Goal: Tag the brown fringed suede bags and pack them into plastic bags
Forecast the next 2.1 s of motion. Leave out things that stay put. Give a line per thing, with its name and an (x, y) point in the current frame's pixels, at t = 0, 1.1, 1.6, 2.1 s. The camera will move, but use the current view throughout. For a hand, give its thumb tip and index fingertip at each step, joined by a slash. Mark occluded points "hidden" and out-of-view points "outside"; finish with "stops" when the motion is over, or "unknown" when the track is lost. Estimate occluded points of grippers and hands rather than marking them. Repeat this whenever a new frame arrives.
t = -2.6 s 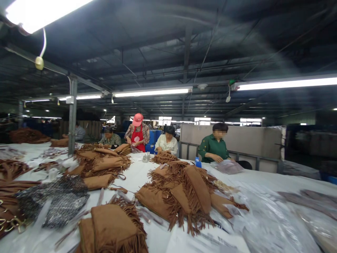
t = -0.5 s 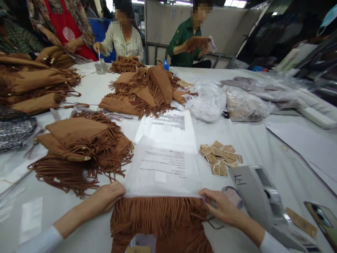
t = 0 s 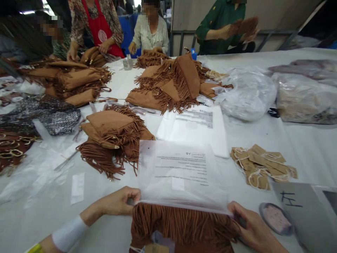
brown fringed suede bag: (182, 232) (187, 249) outside outside
translucent printed plastic bag: (182, 177) (172, 215) (175, 221) (177, 217)
right hand: (223, 217)/(233, 223) outside outside outside

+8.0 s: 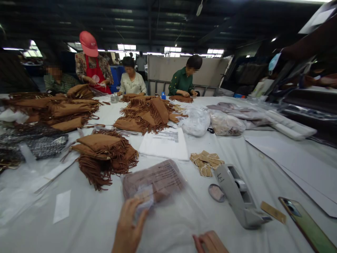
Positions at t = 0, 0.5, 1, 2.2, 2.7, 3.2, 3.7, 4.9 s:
brown fringed suede bag: (153, 183) (155, 182) (153, 185) (150, 184) (154, 187) (156, 184) (153, 196) (153, 202)
translucent printed plastic bag: (161, 204) (160, 208) (160, 207) (157, 208) (156, 205) (158, 205) (156, 217) (154, 213)
left hand: (147, 212)/(144, 204) (132, 192)/(125, 183) (130, 235)/(123, 213) (186, 191)/(185, 181) (184, 221)/(189, 202) (106, 228)/(121, 211) (114, 236)/(127, 230) (111, 215)/(113, 221)

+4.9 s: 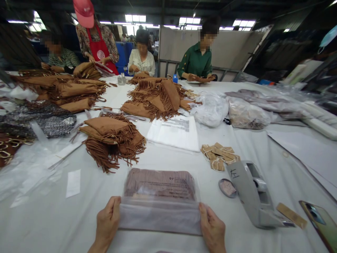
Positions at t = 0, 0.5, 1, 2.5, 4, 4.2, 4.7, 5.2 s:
piece of clear tape: hidden hidden hidden (271, 220) (192, 204) (181, 194) (178, 186) hidden
left hand: (118, 200)/(120, 204) (122, 196)/(122, 202) (121, 195)/(121, 191) (177, 225)/(188, 216) (181, 233)/(186, 213) (181, 234)/(186, 212) unknown
right hand: (200, 205)/(197, 209) (197, 205)/(196, 209) (198, 205)/(195, 207) (280, 221)/(273, 225) (198, 211)/(199, 217) (191, 199)/(189, 202) (186, 184)/(186, 172) (167, 204)/(166, 207)

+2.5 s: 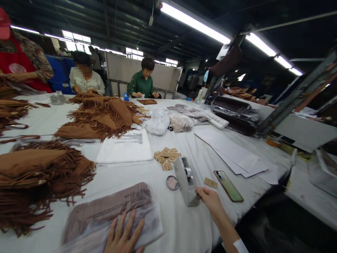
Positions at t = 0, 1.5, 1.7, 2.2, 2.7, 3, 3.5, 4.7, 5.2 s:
piece of clear tape: (194, 188) (143, 206) (136, 202) (133, 196) hidden hidden hidden hidden hidden
left hand: (136, 237)/(144, 220) (139, 242)/(141, 218) (139, 243)/(140, 217) unknown
right hand: (197, 186)/(196, 191) (147, 209)/(149, 214) (144, 202)/(143, 205) (141, 190)/(139, 179) (119, 220)/(119, 224) (119, 221)/(119, 225) (118, 220)/(117, 222) (198, 182)/(198, 182) (199, 192)/(198, 196)

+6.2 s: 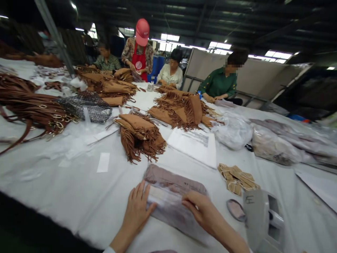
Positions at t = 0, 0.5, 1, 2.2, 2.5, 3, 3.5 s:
piece of clear tape: (180, 200) (148, 182) (152, 180) (151, 181) (155, 181) hidden hidden
left hand: (152, 202)/(149, 185) (153, 201)/(147, 183) (153, 201)/(147, 183) (154, 201)/(146, 182) (154, 201)/(146, 182) (161, 195)/(160, 179) (148, 185)/(140, 178)
right hand: (185, 202)/(185, 207) (151, 186)/(154, 187) (153, 180)/(156, 180) (154, 178)/(156, 179) (163, 172)/(165, 164) (229, 205)/(226, 212) (202, 202)/(198, 201)

